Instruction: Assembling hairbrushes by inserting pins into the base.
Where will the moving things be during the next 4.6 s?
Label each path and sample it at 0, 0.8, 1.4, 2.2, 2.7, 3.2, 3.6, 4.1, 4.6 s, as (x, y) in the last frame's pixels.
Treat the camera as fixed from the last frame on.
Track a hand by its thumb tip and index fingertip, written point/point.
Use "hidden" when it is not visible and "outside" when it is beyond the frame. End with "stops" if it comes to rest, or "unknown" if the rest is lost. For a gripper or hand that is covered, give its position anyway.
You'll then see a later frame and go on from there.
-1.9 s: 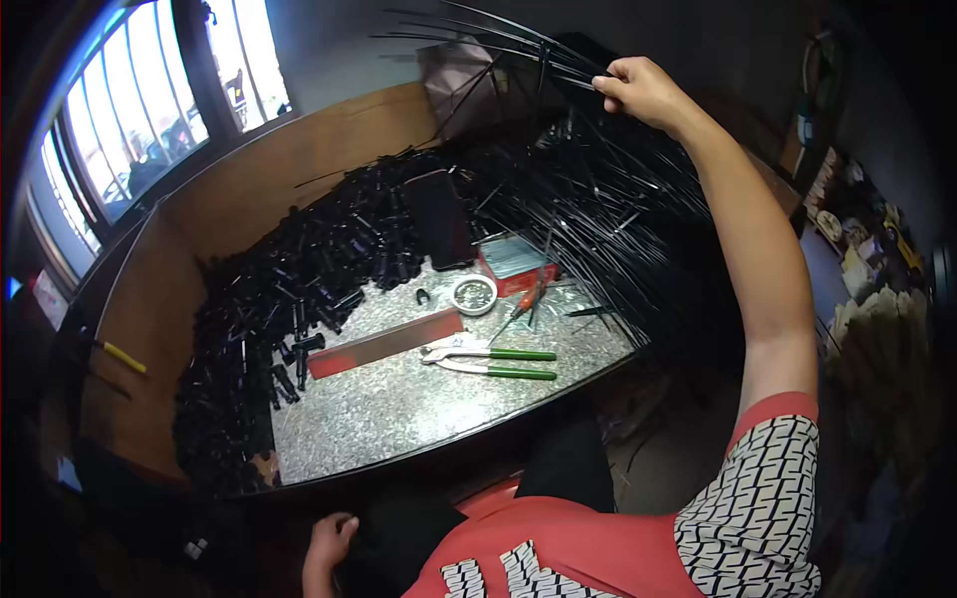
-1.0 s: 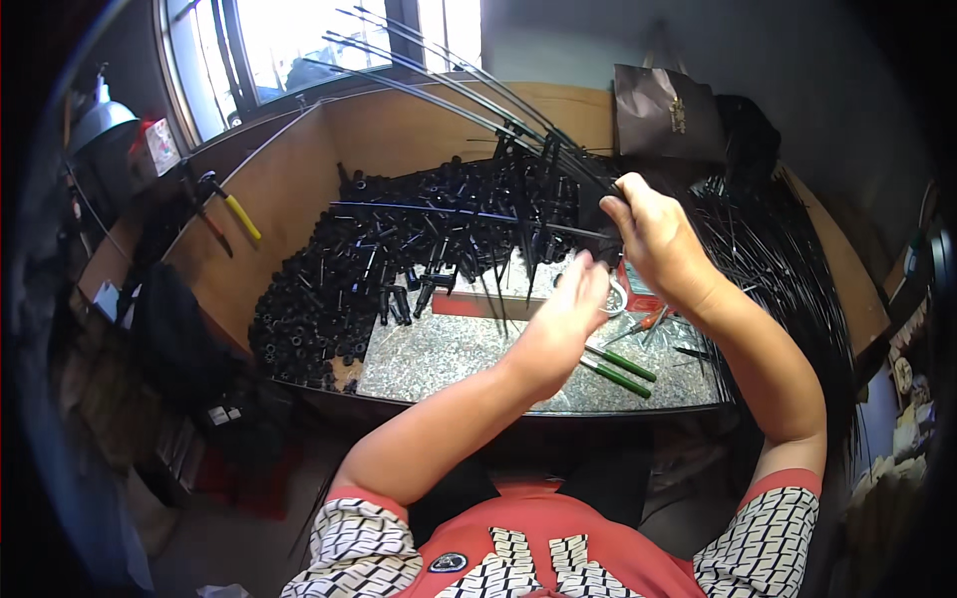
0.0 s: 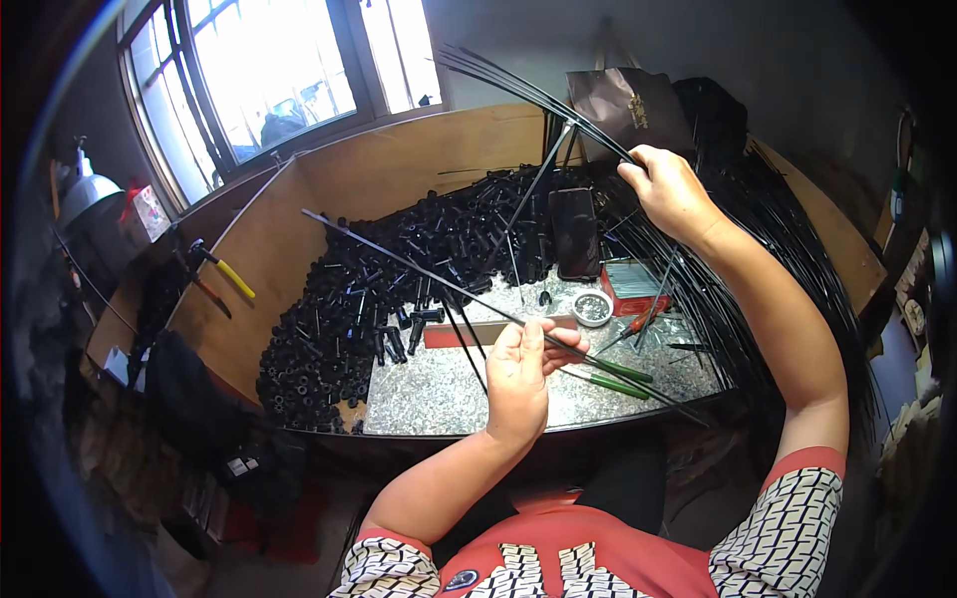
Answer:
bundle of black metal ribs: (583, 126) (486, 241) (459, 300) (467, 289) (490, 408) (522, 405) (511, 379) stops
left hand: (533, 323)/(553, 324) (525, 320)/(493, 307) (442, 261)/(426, 252) (477, 261)/(482, 243) (497, 461)/(513, 376) (532, 453)/(536, 391) (530, 443)/(530, 390) (529, 450)/(532, 395) (528, 456)/(527, 389)
right hand: (623, 166)/(631, 164) (548, 285)/(555, 277) (563, 359)/(537, 318) (557, 440)/(563, 440) (530, 476)/(533, 472) (555, 469)/(560, 452) (552, 444)/(552, 436) (745, 216)/(734, 208) (728, 260)/(728, 253)

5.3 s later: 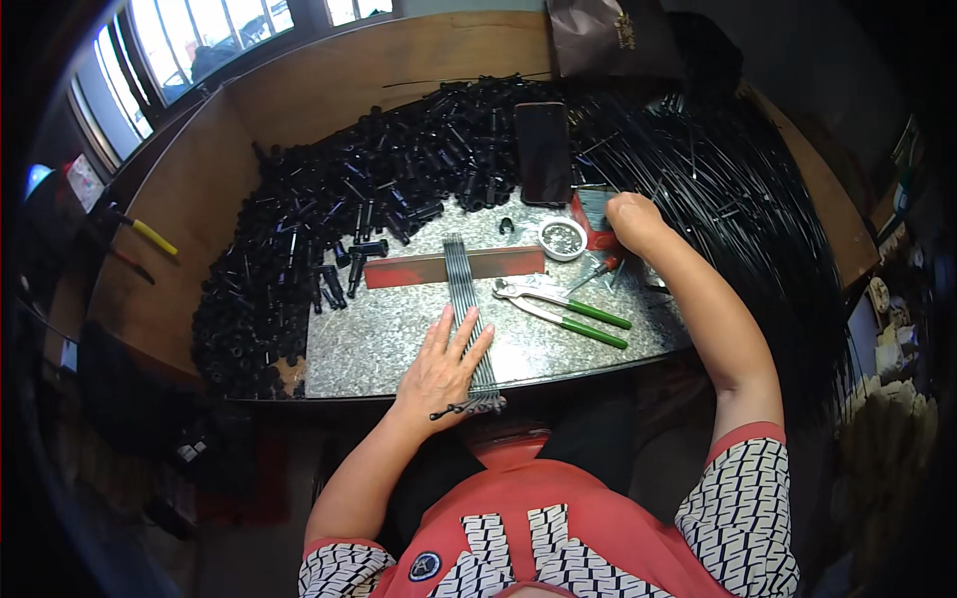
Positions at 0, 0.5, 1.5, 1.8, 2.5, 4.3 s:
right hand: (616, 215)/(616, 218) (600, 207)/(598, 204) (500, 247)/(484, 233) (500, 241)/(494, 232) (504, 242)/(499, 236) (523, 231)/(508, 219)

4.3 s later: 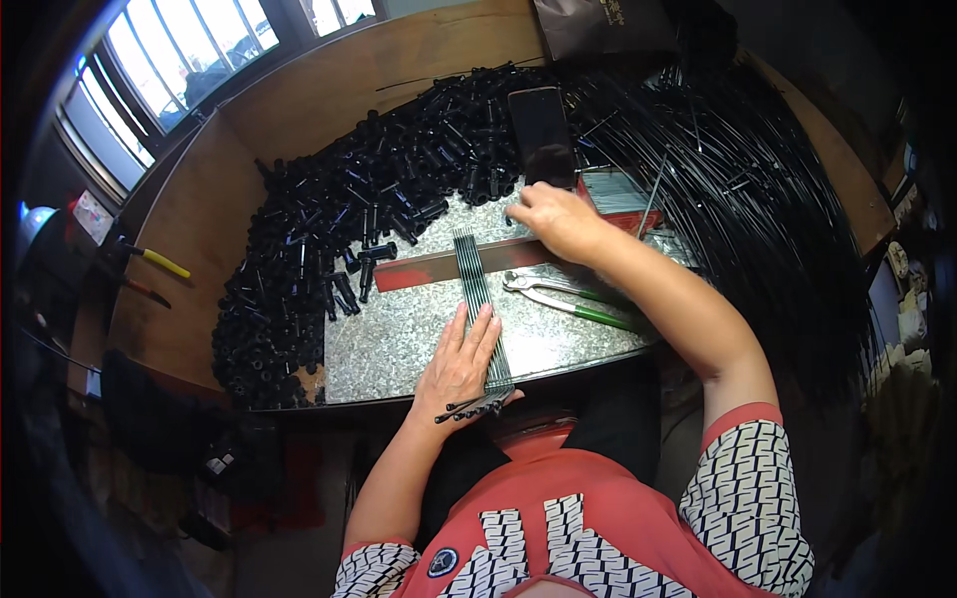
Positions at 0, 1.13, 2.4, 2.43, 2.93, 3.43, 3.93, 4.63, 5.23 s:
bundle of black metal ribs: (484, 323) (481, 318) hidden hidden (482, 316) (483, 319) (464, 329) (472, 347) (473, 353)
right hand: (531, 220)/(514, 210) (506, 231)/(490, 220) (495, 230)/(476, 221) (495, 231)/(475, 221) (491, 231)/(473, 222) (614, 191)/(618, 192) (624, 188)/(625, 188) (585, 295)/(547, 283) (571, 337)/(521, 325)

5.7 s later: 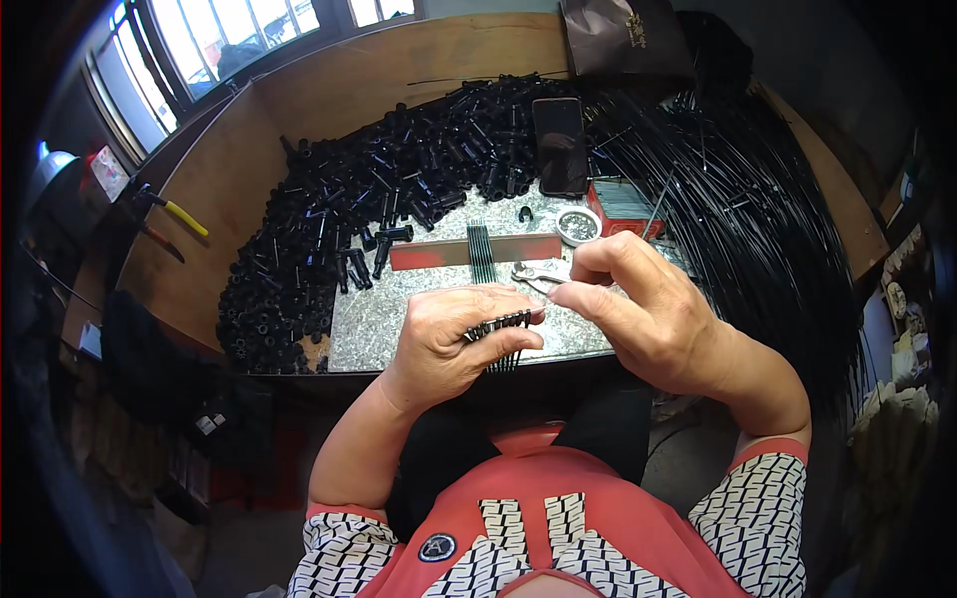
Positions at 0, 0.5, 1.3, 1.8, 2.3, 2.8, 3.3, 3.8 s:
bundle of black metal ribs: (493, 320) (495, 326) (499, 336) (534, 310) (449, 310) (476, 343) (607, 271) (531, 334)
thin silver wire: (544, 298) (544, 312) (473, 346) hidden hidden hidden hidden hidden
left hand: (536, 340)/(533, 310) (545, 361)/(540, 307) (544, 380)/(542, 327) (515, 372)/(516, 312) (458, 259)/(458, 269) (416, 323)/(436, 319) (503, 394)/(516, 376) (528, 310)/(514, 234)
right hand: (595, 303)/(563, 278) (593, 320)/(556, 294) (523, 357)/(497, 316) (520, 225)/(519, 183) unknown

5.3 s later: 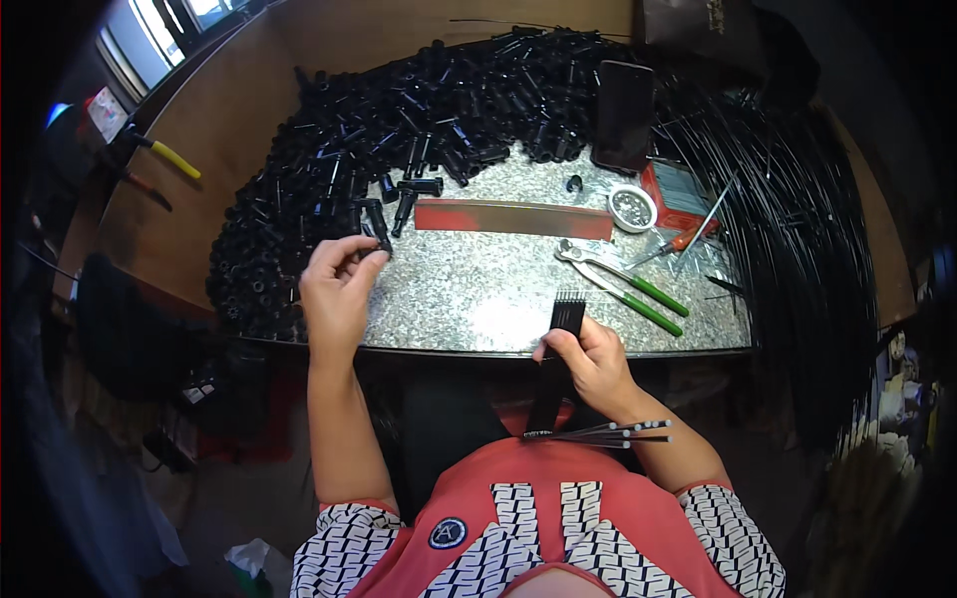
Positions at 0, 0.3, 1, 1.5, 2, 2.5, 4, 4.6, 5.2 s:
small black plastic notch cap: (368, 253) (484, 258) (510, 263) (517, 279) (522, 273) (525, 275) (525, 284) (521, 299) (511, 294)
left hand: (377, 255)/(368, 243) (470, 249)/(474, 229) (506, 256)/(507, 231) (508, 273)/(515, 247) (515, 269)/(521, 244) (517, 269)/(525, 244) (527, 307)/(527, 282) (520, 325)/(531, 296) (495, 307)/(518, 301)
right hand: (552, 332)/(547, 346) (545, 334)/(543, 347) (541, 330)/(535, 345) (536, 331)/(531, 343) (539, 327)/(531, 341) (537, 328)/(532, 340) (527, 337)/(527, 340) (524, 350)/(537, 358) (518, 348)/(541, 356)

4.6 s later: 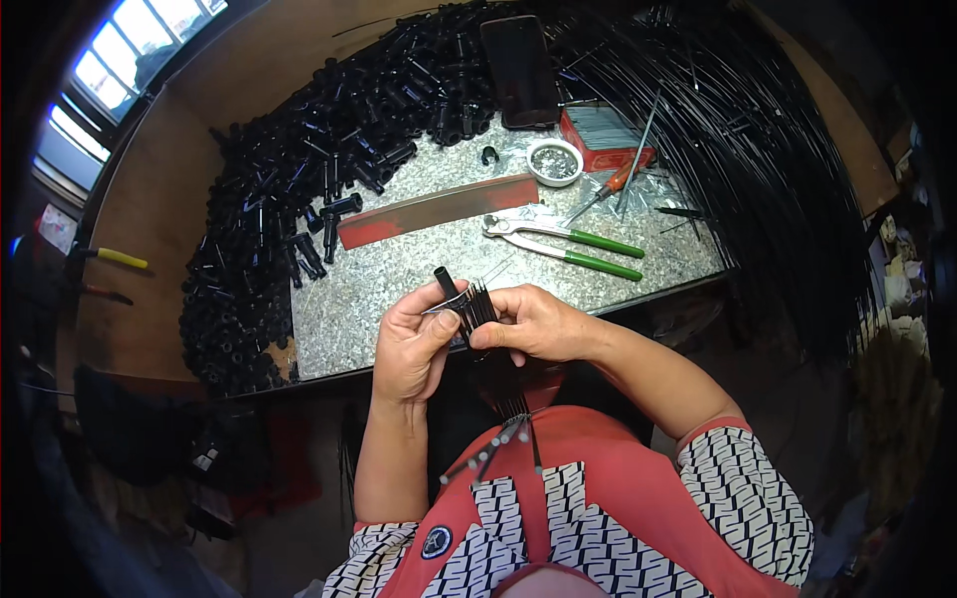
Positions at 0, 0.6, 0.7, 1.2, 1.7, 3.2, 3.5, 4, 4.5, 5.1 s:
bundle of black metal ribs: (495, 359) (493, 357) (493, 358) (494, 354) (486, 348) (492, 351) (490, 356) (484, 360) (483, 360) (463, 354)
black plastic runner sleeve: hidden hidden hidden hidden hidden (466, 246) (457, 253) (450, 253) (453, 257) (412, 263)
left hand: (453, 317)/(459, 284) (427, 305)/(450, 292) (424, 306)/(449, 290) (428, 303)/(462, 281) (435, 293)/(464, 282) (465, 293)/(503, 274) (465, 298)/(503, 281) (445, 294)/(482, 274) (442, 295)/(481, 277) (410, 304)/(440, 275)
right hand: (468, 339)/(489, 343) (463, 339)/(494, 339) (464, 336)/(490, 340) (466, 328)/(486, 340) (497, 315)/(510, 309) (461, 236)/(453, 211) (454, 254)/(445, 222) (466, 287)/(447, 230) (472, 311)/(471, 275) (448, 326)/(456, 335)

